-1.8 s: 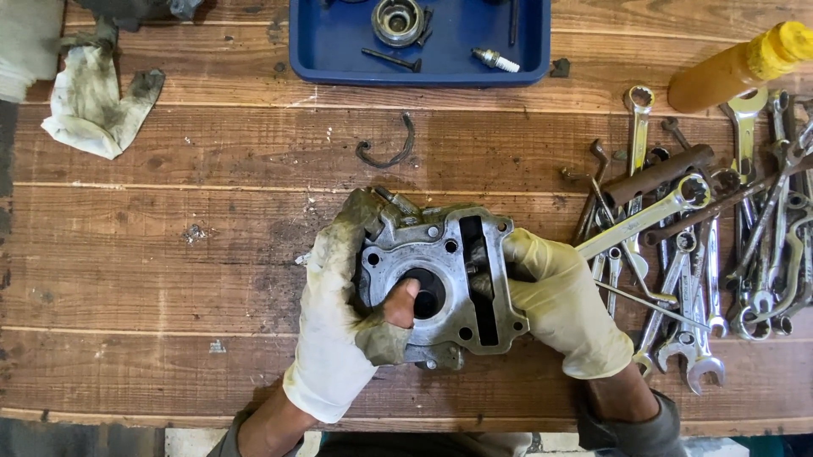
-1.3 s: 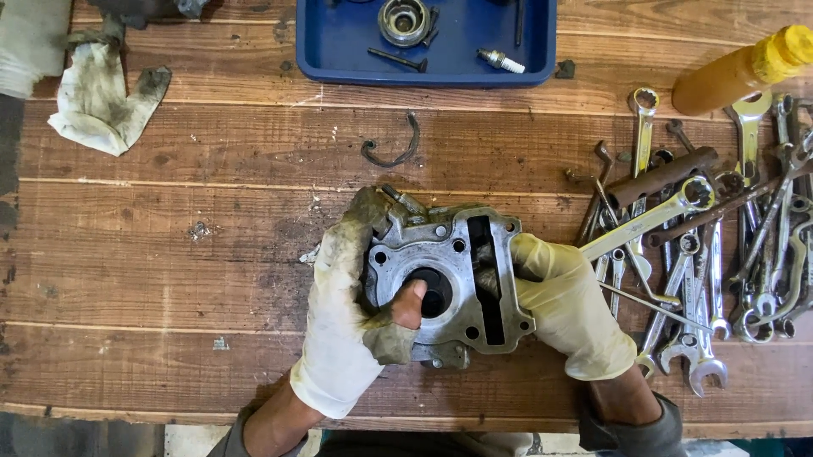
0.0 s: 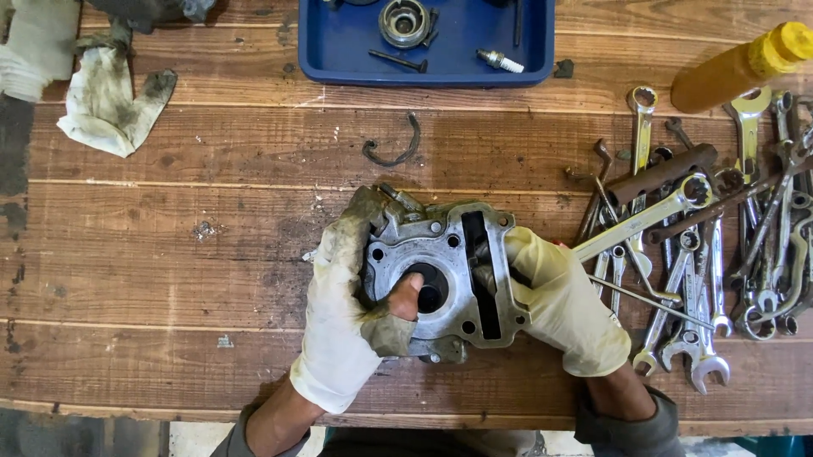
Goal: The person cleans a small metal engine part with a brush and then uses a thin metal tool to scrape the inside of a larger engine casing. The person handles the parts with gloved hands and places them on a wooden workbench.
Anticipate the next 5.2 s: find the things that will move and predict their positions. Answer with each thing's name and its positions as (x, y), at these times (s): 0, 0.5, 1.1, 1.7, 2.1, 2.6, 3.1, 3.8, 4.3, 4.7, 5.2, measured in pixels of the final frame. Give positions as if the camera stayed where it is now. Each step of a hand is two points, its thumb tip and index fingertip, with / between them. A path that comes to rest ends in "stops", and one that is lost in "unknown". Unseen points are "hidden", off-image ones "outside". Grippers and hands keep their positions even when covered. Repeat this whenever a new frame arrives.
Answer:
left hand: (411, 276)/(366, 210) (412, 275)/(367, 208) (413, 277)/(366, 208) (412, 280)/(359, 211) (412, 279)/(365, 210) (414, 279)/(371, 211) (414, 277)/(370, 213) (392, 278)/(354, 201) (317, 163)/(331, 160) (323, 150)/(334, 153) (342, 150)/(346, 149)
right hand: (485, 271)/(476, 256) (489, 276)/(482, 252) (488, 272)/(479, 252) (478, 274)/(472, 250) (487, 272)/(484, 271) (486, 279)/(483, 272) (509, 274)/(488, 255) (621, 170)/(616, 136) (552, 36)/(556, 6) outside (478, 28)/outside

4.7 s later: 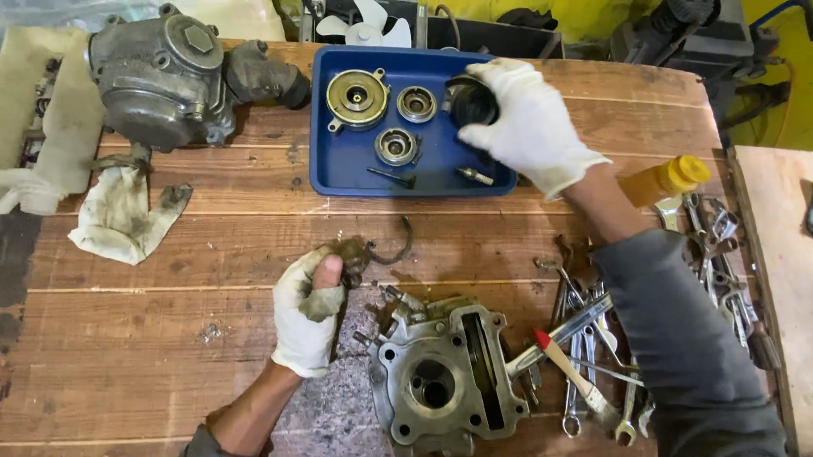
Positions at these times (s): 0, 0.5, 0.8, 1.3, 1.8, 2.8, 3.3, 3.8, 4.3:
small dark engine valve: (393, 175) (393, 175) (388, 174) (391, 184) (480, 231) outside outside outside outside
left hand: (335, 261)/(340, 259) (350, 259)/(351, 256) (350, 260)/(356, 259) (350, 260)/(357, 265) (348, 263)/(353, 276) outside outside/(424, 445) outside outside
right hand: (466, 131)/(466, 76) (455, 153)/(457, 108) (405, 178)/(412, 164) (402, 180)/(396, 179) (501, 238)/(486, 211) outside outside outside (580, 402)/(599, 377)

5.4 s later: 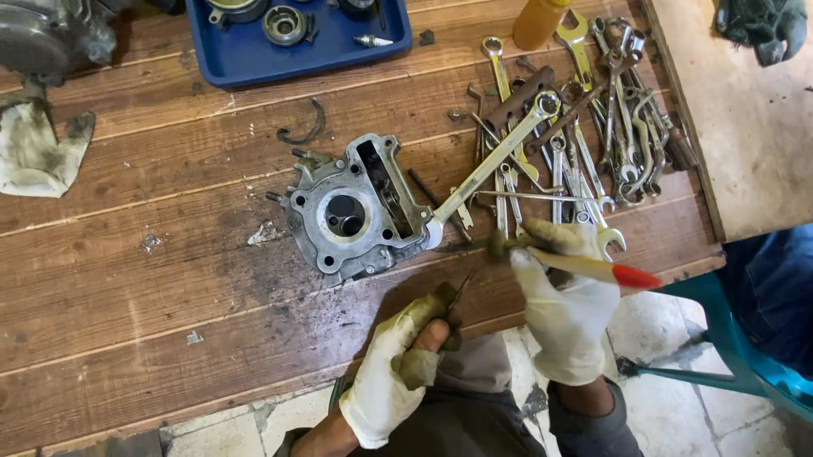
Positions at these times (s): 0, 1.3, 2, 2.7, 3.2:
small dark engine valve: (459, 296) (446, 282) (451, 288) (443, 277) (443, 281)
wooden brush with red tip: (574, 264) (553, 299) (537, 277) (580, 279) (541, 333)
left hand: (443, 320)/(455, 325) (429, 308)/(440, 306) (428, 306)/(438, 314) (426, 304)/(434, 283) (425, 309)/(428, 288)
right hand: (513, 256)/(524, 240) (493, 271)/(508, 257) (483, 275)/(486, 267) (520, 268)/(521, 252) (474, 306)/(485, 307)

